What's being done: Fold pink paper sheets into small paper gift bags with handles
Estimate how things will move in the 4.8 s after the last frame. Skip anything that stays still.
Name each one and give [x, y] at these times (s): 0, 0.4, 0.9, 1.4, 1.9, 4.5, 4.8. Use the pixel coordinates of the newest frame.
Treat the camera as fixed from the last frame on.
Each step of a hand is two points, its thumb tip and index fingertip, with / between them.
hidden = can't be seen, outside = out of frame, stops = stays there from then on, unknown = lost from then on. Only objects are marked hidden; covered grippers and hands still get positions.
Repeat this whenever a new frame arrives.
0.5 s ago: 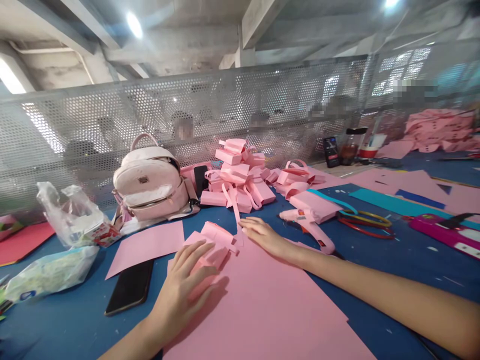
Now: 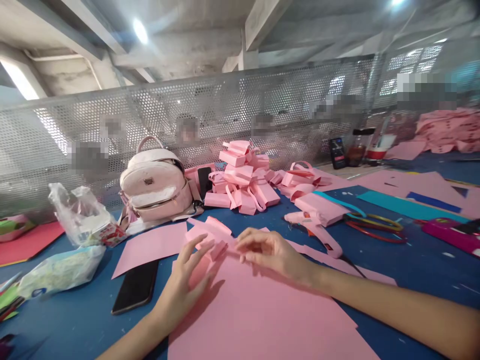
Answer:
narrow pink paper handle strip: [222, 236] [229, 277] [246, 306] [233, 291] [231, 284] [232, 262] [232, 265]
left hand: [210, 269]/[215, 246] [218, 275]/[218, 281] [236, 325]/[239, 331] [225, 290]/[226, 295] [221, 281]/[228, 273] unknown
right hand: [244, 255]/[235, 252] [251, 269]/[237, 279] [255, 306]/[251, 311] [245, 275]/[237, 278] [244, 286]/[241, 289] [245, 267]/[241, 272] [245, 271]/[240, 273]

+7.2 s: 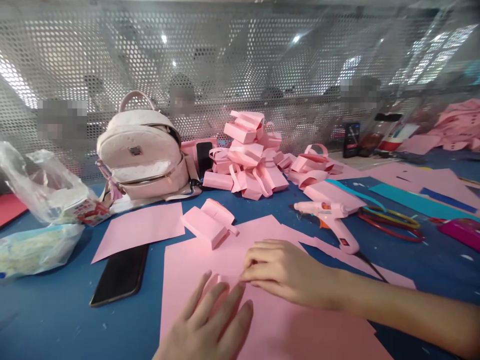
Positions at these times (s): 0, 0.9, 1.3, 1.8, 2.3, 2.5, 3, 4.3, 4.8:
narrow pink paper handle strip: [233, 280] [242, 274] [240, 274] [242, 275] [241, 273] [240, 272] [239, 277] [247, 284] [246, 284]
pink hot glue gun: [325, 215] [325, 215] [325, 215] [325, 215] [325, 215] [325, 215] [325, 215] [333, 257] [310, 282]
left hand: [238, 335]/[250, 306] [221, 296]/[234, 291] [219, 293]/[234, 290] [226, 298]/[239, 292] [220, 299]/[237, 295] [221, 299]/[237, 296] [226, 302]/[239, 293] [222, 320]/[249, 292] [220, 320]/[247, 286]
right hand: [250, 280]/[240, 283] [252, 278]/[245, 273] [253, 280]/[245, 279] [253, 277]/[246, 281] [254, 275]/[243, 276] [254, 276]/[243, 278] [254, 279]/[247, 282] [335, 274]/[329, 261] [311, 299]/[307, 289]

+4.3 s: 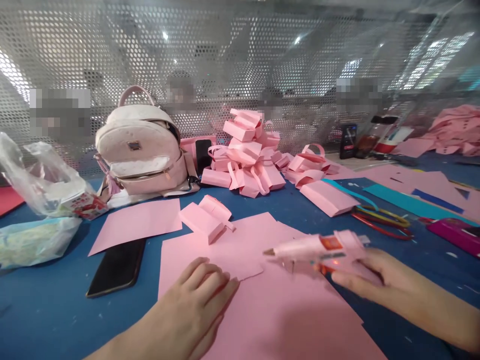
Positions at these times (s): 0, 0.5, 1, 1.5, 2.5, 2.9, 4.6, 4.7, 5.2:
pink hot glue gun: [326, 252] [302, 274] [285, 263] hidden [283, 265] [283, 262] [328, 219] stops
left hand: [217, 309]/[244, 283] [215, 309]/[242, 278] [215, 309]/[241, 281] [216, 310]/[242, 281] [219, 308]/[241, 282] [217, 307]/[241, 282] [218, 308]/[241, 296] [220, 301]/[238, 284] [229, 281]/[232, 277]
right hand: [327, 266]/[323, 255] [303, 289]/[299, 281] [290, 284]/[273, 273] unknown

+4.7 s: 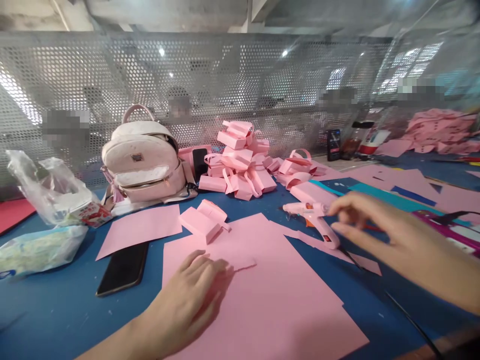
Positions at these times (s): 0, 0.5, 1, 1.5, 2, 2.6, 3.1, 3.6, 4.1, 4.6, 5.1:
left hand: [216, 287]/[231, 272] [225, 273]/[227, 269] [225, 270]/[223, 269] [227, 265]/[225, 270] [228, 264]/[227, 273] [230, 266]/[229, 277] [224, 269]/[229, 261] [225, 270]/[223, 271] [225, 268]/[224, 271] [234, 264]/[227, 272] [227, 266]/[231, 270]
right hand: [325, 226]/[325, 217] [251, 264]/[250, 261] [248, 263]/[250, 258] [244, 270]/[249, 263] [246, 265]/[250, 265] [247, 265]/[249, 265] [245, 267]/[246, 258] [246, 269]/[247, 260] [242, 265]/[246, 264] [242, 267]/[247, 267] [240, 268]/[245, 268]

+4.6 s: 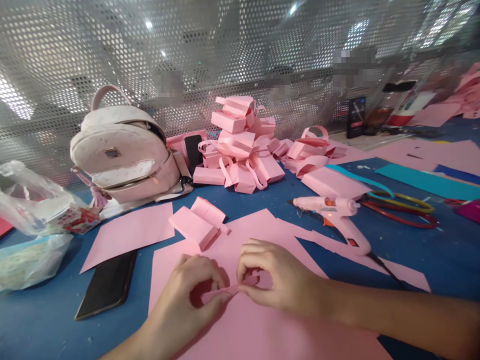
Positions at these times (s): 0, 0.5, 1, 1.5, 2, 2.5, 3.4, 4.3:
narrow pink paper handle strip: [232, 290] [232, 290] [249, 301] [247, 304] [248, 308] [249, 304] [255, 317] [254, 315]
left hand: [230, 286]/[220, 297] [221, 287]/[226, 295] [236, 316]/[239, 301] [244, 328]/[244, 303] [240, 322]/[245, 303] [247, 330]/[243, 299] [218, 315]/[228, 314] [227, 307]/[241, 308]
right hand: [240, 287]/[247, 289] [238, 290]/[244, 290] [248, 271]/[260, 279] [249, 276]/[257, 294] [252, 284]/[261, 300] [256, 272]/[262, 290] [248, 261]/[271, 278] [273, 348]/[252, 306]

